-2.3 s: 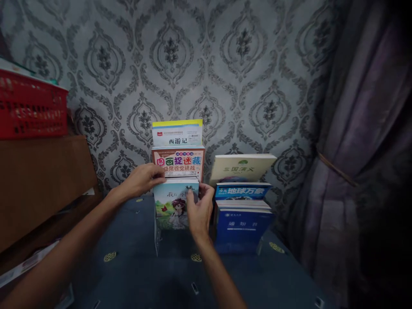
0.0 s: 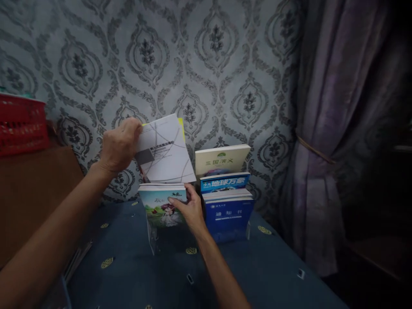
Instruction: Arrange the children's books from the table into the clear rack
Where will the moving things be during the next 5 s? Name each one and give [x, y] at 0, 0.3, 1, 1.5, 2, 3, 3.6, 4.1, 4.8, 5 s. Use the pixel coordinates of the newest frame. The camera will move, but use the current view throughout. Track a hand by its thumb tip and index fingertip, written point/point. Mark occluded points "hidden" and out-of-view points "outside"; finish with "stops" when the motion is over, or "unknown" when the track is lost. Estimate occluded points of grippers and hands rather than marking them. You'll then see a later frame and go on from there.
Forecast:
white booklet with grey lines: [164, 153] [162, 160] [164, 171] [167, 180] [173, 167] [174, 161] [177, 154] [180, 154] [171, 176] [171, 176]
green book with girl on cover: [164, 208] [166, 207] [165, 206] [165, 204] [165, 204] [168, 206] [173, 205] [175, 205] [170, 206] [169, 205]
left hand: [140, 127]/[141, 133] [149, 143]/[146, 148] [158, 163]/[159, 162] [165, 178]/[167, 180] [165, 157]/[159, 158] [167, 139]/[169, 143] [173, 196]/[169, 178] [170, 197]/[168, 183] [168, 196]/[167, 183] [167, 196]/[167, 182]
right hand: [170, 197]/[176, 188] [170, 197]/[178, 186] [167, 201]/[182, 188] [167, 200]/[185, 189] [166, 200]/[184, 191] [184, 153]/[183, 156] [189, 145]/[188, 149] [191, 145]/[189, 147] [171, 167]/[168, 166] [167, 171]/[164, 171]

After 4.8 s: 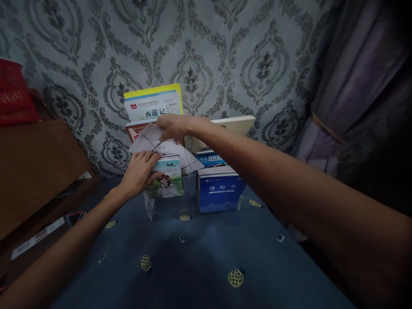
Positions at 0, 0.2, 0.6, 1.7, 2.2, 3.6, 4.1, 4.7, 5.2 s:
white booklet with grey lines: [166, 149] [166, 150] [141, 146] [156, 148] [158, 150] hidden [174, 152] [172, 154] [142, 152]
green book with girl on cover: [164, 179] [163, 178] [162, 179] [162, 179] [163, 179] [162, 180] [160, 180] [160, 181] [138, 185]
right hand: [166, 140]/[163, 140] [161, 145]/[158, 145] [157, 148]/[156, 149] [166, 139]/[163, 142] [169, 144]/[165, 147] unknown

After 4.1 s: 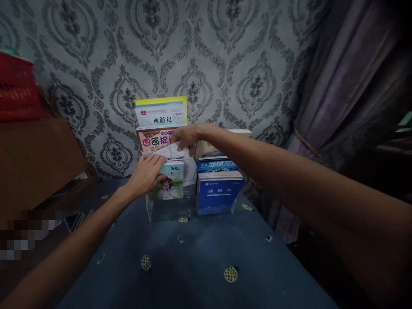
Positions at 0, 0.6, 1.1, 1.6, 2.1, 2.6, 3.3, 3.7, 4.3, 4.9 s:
white booklet with grey lines: [179, 156] [176, 158] [150, 155] [147, 157] [154, 156] [165, 156] [163, 155] [163, 155] [163, 153] [163, 151]
green book with girl on cover: [166, 181] [152, 183] [117, 190] [112, 190] [114, 187] [121, 185] [131, 182] [130, 182] [136, 181] [144, 178]
left hand: [166, 174]/[168, 163] [169, 172]/[167, 159] [167, 169]/[166, 159] [167, 172]/[165, 160] [134, 162]/[142, 158] [144, 166]/[150, 161] [141, 166]/[149, 162] [141, 163]/[148, 162] unknown
right hand: [182, 154]/[177, 153] [169, 156]/[170, 158] [147, 157]/[158, 159] [148, 163]/[159, 166] [160, 155]/[167, 154] unknown

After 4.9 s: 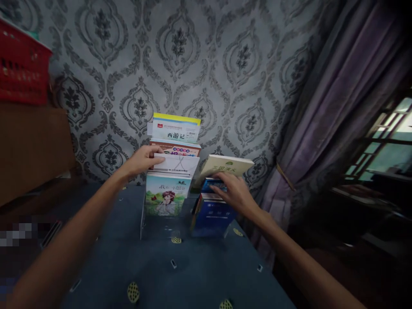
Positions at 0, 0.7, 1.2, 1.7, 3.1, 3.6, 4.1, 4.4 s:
white booklet with grey lines: [176, 166] [209, 170] [231, 171] [230, 172] [290, 159] [234, 171] [219, 184] [219, 183]
bright blue book with white title: [214, 186] [216, 191] [221, 189] [223, 189] [214, 188] hidden hidden hidden
left hand: [166, 159]/[163, 161] [201, 160]/[203, 163] [219, 166]/[222, 169] [219, 168]/[221, 170] [206, 173]/[209, 174] [199, 171]/[205, 174] [202, 173]/[208, 174] [204, 177]/[210, 173]
right hand: [212, 184]/[211, 181] [219, 193]/[215, 189] [229, 185]/[230, 194] [236, 175]/[246, 167] [302, 164]/[306, 171] [247, 173]/[248, 176] [227, 185]/[231, 191] [227, 185]/[229, 190]

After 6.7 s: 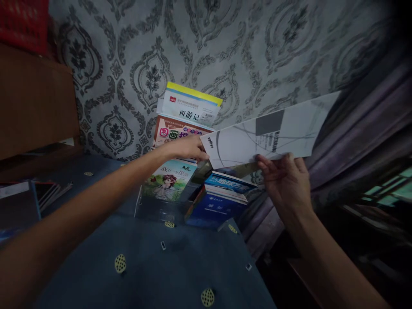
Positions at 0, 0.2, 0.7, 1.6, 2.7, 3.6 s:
white booklet with grey lines: [267, 137] [262, 154] [243, 158] [227, 170] hidden hidden
left hand: [205, 159]/[209, 160] [210, 164]/[212, 164] [203, 176]/[212, 172] [202, 183]/[210, 175] [205, 182]/[203, 186] [204, 202]/[209, 185]
right hand: [284, 150]/[286, 161] [285, 159]/[285, 168] [256, 161]/[256, 165] [239, 190]/[233, 188] [236, 179]/[238, 180] [243, 151]/[239, 152]

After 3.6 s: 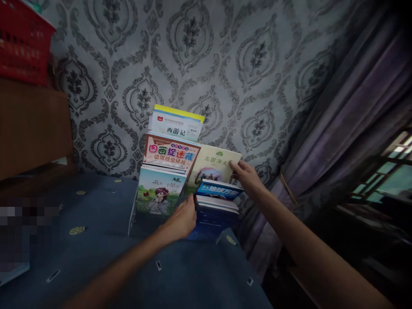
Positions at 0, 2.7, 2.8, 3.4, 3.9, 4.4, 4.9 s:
dark blue storybook with gold title: [14, 247] outside outside outside outside [25, 279] [87, 302]
cream book with green title: [215, 167] hidden hidden hidden hidden [156, 202] [156, 202]
left hand: [196, 213]/[201, 196] outside outside outside outside outside [87, 225]/[84, 236]

